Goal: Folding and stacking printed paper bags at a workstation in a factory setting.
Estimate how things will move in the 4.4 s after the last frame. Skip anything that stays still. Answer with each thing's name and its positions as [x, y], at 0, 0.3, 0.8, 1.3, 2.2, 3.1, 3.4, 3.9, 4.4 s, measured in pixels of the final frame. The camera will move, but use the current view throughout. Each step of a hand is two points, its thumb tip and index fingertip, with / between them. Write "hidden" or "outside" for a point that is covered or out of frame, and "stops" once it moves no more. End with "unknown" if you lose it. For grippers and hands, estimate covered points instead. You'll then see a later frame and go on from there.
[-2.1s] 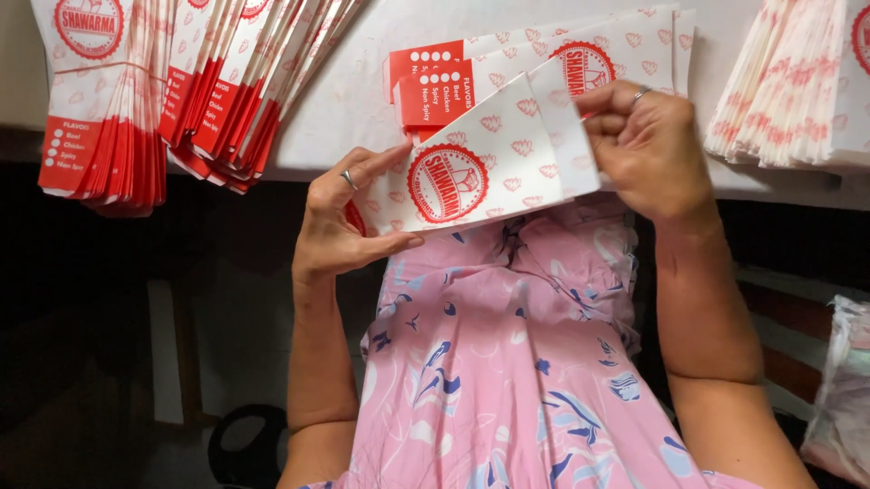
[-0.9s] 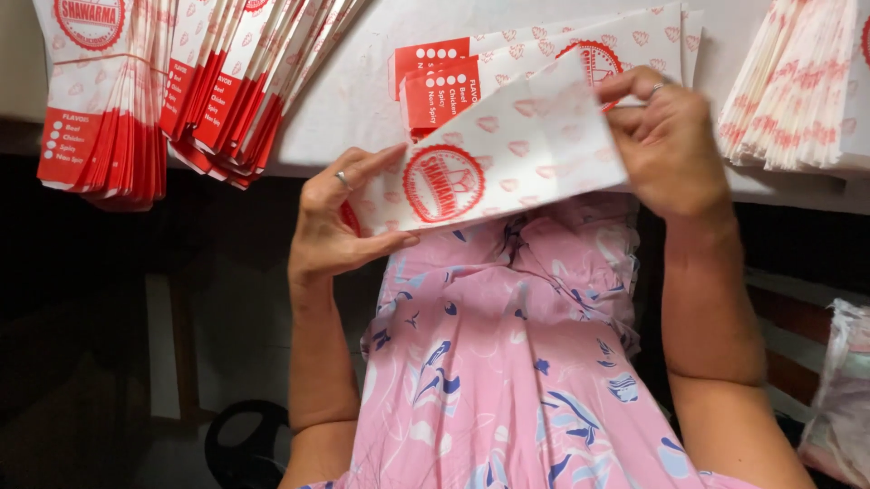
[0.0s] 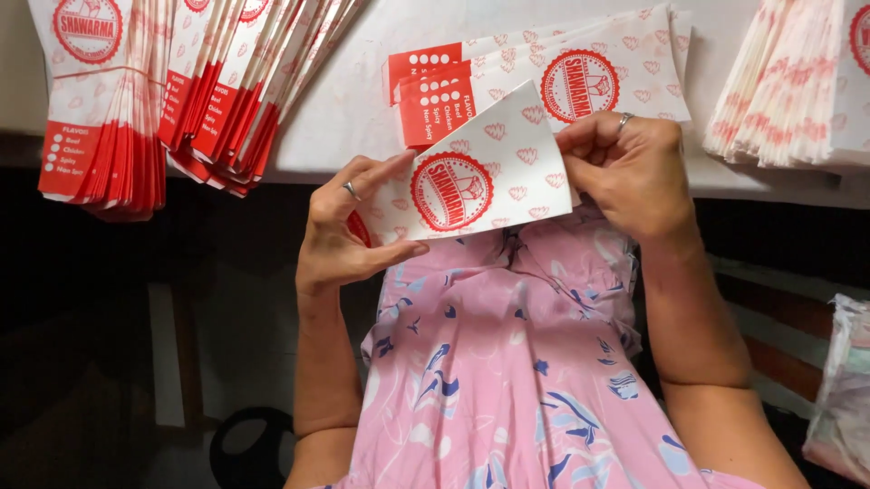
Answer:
bunch of nested shawarma paper bags: [465, 183] [462, 185] [311, 188] [364, 173] [310, 179] [484, 160] [242, 151] [587, 46] hidden
stack of flat shawarma paper bags: [546, 76] [546, 76] [546, 76] [546, 76] [546, 76] [546, 76] [546, 76] [546, 76] [568, 83]
red and white shawarma paper bag: hidden hidden [559, 83] [550, 62] hidden hidden hidden hidden hidden
red and white shawarma paper bag: hidden hidden hidden hidden [563, 78] [546, 65] hidden hidden hidden
red and white shawarma paper bag: hidden hidden hidden hidden hidden [607, 118] [558, 78] hidden hidden
left hand: [425, 244]/[404, 154] [420, 247]/[399, 159] [298, 245]/[253, 177] [338, 233]/[297, 157] [303, 240]/[252, 168] [440, 225]/[424, 126] [233, 221]/[157, 144] [518, 95]/[525, 1] [523, 174]/outside
right hand: [550, 155]/[549, 138] [557, 152]/[550, 116] [679, 44]/[694, 69] [747, 63]/[729, 23] [676, 40]/[697, 34] [596, 100]/[603, 79] [669, 53]/[673, 50] [689, 93]/[685, 77] [587, 179]/outside

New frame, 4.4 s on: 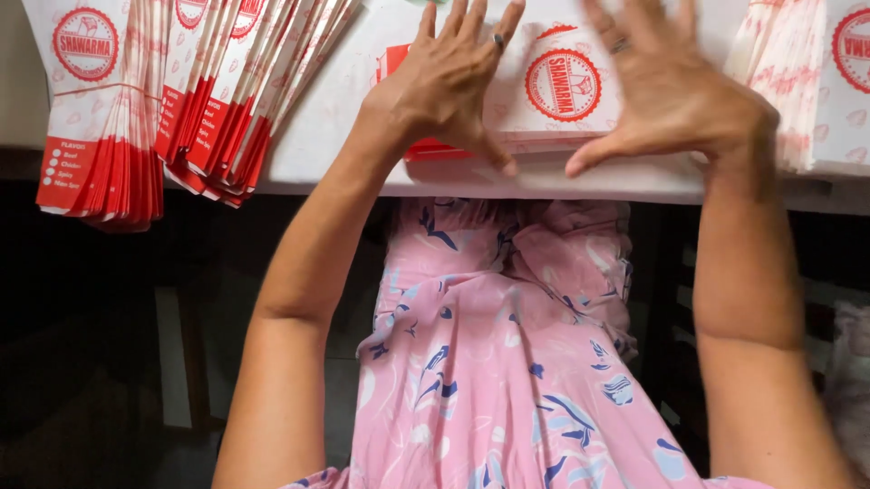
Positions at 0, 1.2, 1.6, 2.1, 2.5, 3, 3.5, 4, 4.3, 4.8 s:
stack of flat shawarma paper bags: [541, 98] [535, 94] [534, 96] [532, 90] [518, 92] [522, 80] stops
bunch of nested shawarma paper bags: hidden hidden hidden hidden hidden hidden [176, 68] [465, 132] [490, 140] [392, 156]
left hand: [510, 182]/outside [487, 126]/[491, 71] [522, 169]/[499, 70] [504, 136]/[499, 71] [491, 133]/[474, 66] [206, 51]/[169, 49] [226, 62]/[130, 23] [397, 178]/[407, 104] [424, 210]/[417, 112] [339, 217]/[314, 136]
right hand: [573, 187]/[549, 1] [512, 171]/[520, 144] [562, 170]/[590, 154] [486, 116]/[482, 57] [561, 85]/[577, 24] [587, 98]/[617, 2] [614, 90]/outside [568, 79]/[585, 34] [584, 91]/[597, 70] [641, 36]/[655, 78]

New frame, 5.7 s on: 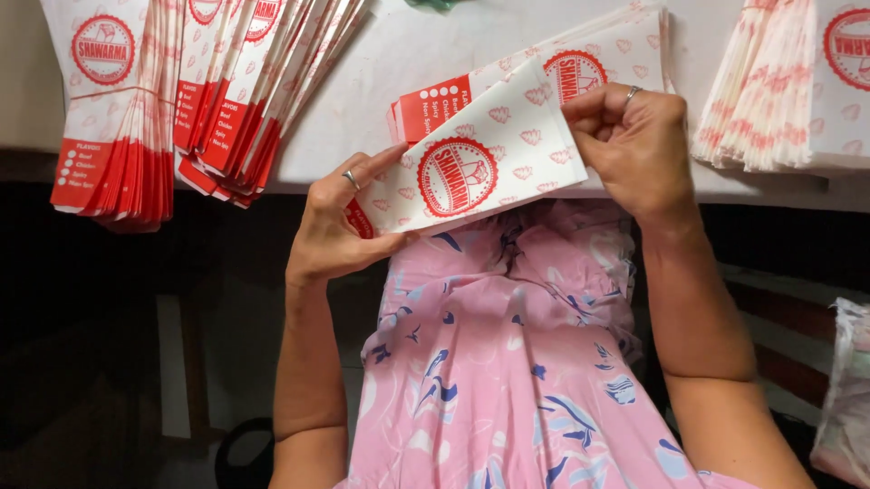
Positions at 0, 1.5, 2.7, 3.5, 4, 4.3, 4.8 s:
bunch of nested shawarma paper bags: [469, 170] [333, 188] [450, 187] [268, 199] [443, 190] [385, 198] [371, 189]
red and white shawarma paper bag: hidden [556, 91] [544, 67] hidden hidden hidden hidden
red and white shawarma paper bag: hidden hidden hidden hidden hidden [540, 116] [521, 75]
left hand: [415, 227]/[404, 144] [304, 250]/[274, 184] [398, 251]/[378, 168] [259, 269]/[214, 208] [396, 254]/[375, 171] [328, 255]/[316, 188] [330, 256]/[304, 188]
right hand: [549, 128]/[560, 109] [640, 39]/[660, 88] [522, 139]/[541, 133] [689, 54]/[682, 27] [523, 149]/[532, 120] [598, 83]/[609, 80] [636, 72]/[626, 49]

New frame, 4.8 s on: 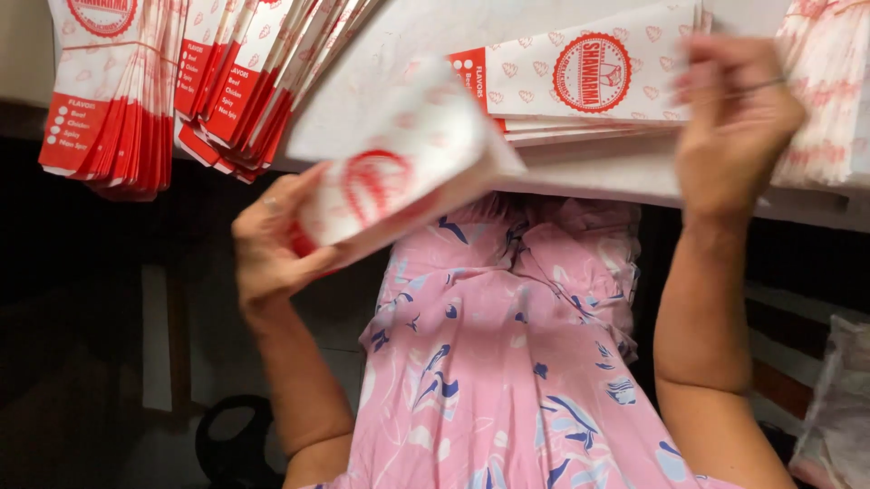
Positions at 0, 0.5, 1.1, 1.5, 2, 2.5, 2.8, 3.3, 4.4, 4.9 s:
bunch of nested shawarma paper bags: [391, 177] [421, 182] [448, 176] [478, 181] [464, 186] [260, 182] [413, 178] [430, 188] [387, 188] [367, 154]
red and white shawarma paper bag: hidden [565, 136] [571, 72] [571, 72] [571, 72] hidden hidden hidden hidden hidden
red and white shawarma paper bag: hidden hidden hidden hidden [605, 141] [574, 78] [567, 62] [567, 62] hidden hidden
red and white shawarma paper bag: hidden hidden hidden hidden hidden hidden hidden hidden [576, 109] [569, 77]
left hand: [344, 244]/[321, 170] [365, 240]/[353, 167] [394, 239]/[375, 161] [423, 239]/[407, 156] [408, 252]/[391, 163] [249, 262]/[196, 198] [359, 248]/[338, 166] [371, 243]/[360, 171] [342, 250]/[319, 174] [293, 239]/[280, 149]
right hand: [683, 75]/[677, 49] [625, 96]/[631, 89] [610, 122]/[629, 86] [578, 141]/[594, 107] [573, 144]/[592, 97] [719, 68]/[727, 97] [701, 54]/[692, 44] [587, 118]/[600, 95] [679, 71]/[679, 79] [771, 45]/[759, 9]

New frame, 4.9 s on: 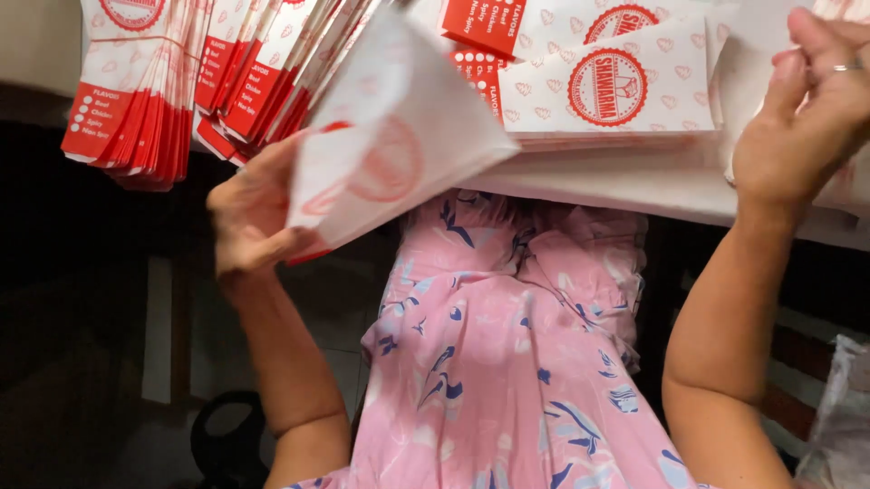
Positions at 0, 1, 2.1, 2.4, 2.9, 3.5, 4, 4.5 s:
stack of flat shawarma paper bags: [578, 88] [594, 98] [585, 90] [583, 91] [583, 86] [573, 94] [581, 88] [581, 88]
left hand: [307, 232]/[298, 144] [553, 166]/outside [533, 137]/[553, 26] [562, 150]/[548, 45] [565, 150]/[549, 49] [514, 110]/[502, 42] outside [306, 12]/outside
right hand: [787, 60]/[776, 24] [606, 178]/outside [605, 171]/[588, 22] [561, 130]/[556, 60] [555, 133]/[557, 68] [645, 122]/[656, 58] [655, 134]/[673, 76] [681, 132]/[695, 88]

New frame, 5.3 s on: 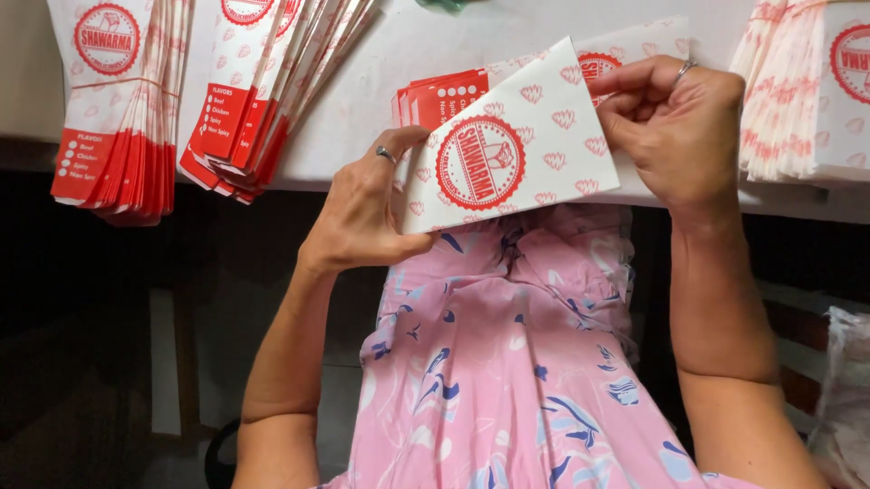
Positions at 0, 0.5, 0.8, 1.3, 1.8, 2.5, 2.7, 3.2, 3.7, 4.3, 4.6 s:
bunch of nested shawarma paper bags: [492, 156] [482, 173] [387, 181] [392, 181] [455, 193] [318, 198] [261, 200] [398, 179] [456, 196] [248, 202] [386, 191]
red and white shawarma paper bag: hidden hidden [558, 116] [544, 96] [544, 96] hidden hidden hidden hidden hidden hidden
red and white shawarma paper bag: hidden hidden hidden hidden [582, 155] [557, 102] [547, 90] [538, 93] [538, 93] hidden hidden
red and white shawarma paper bag: hidden hidden hidden hidden hidden hidden hidden hidden [572, 159] [575, 98] [565, 110]
left hand: [432, 233]/[425, 136] [422, 244]/[417, 154] [359, 259]/[328, 177] [356, 270]/[334, 181] [412, 267]/[401, 179] [301, 279]/[276, 200] [254, 284]/[225, 208] [365, 261]/[344, 176] [411, 264]/[399, 180] [239, 283]/[205, 212] [353, 269]/[330, 185]
right hand: [582, 105]/[592, 85] [574, 119]/[586, 97] [625, 78]/[645, 63] [641, 82]/[637, 71] [551, 151]/[566, 115] [678, 52]/[689, 49] [675, 70]/[680, 52] [654, 77]/[649, 60] [554, 146]/[565, 119] [690, 79]/[691, 79] [742, 76]/[721, 51]

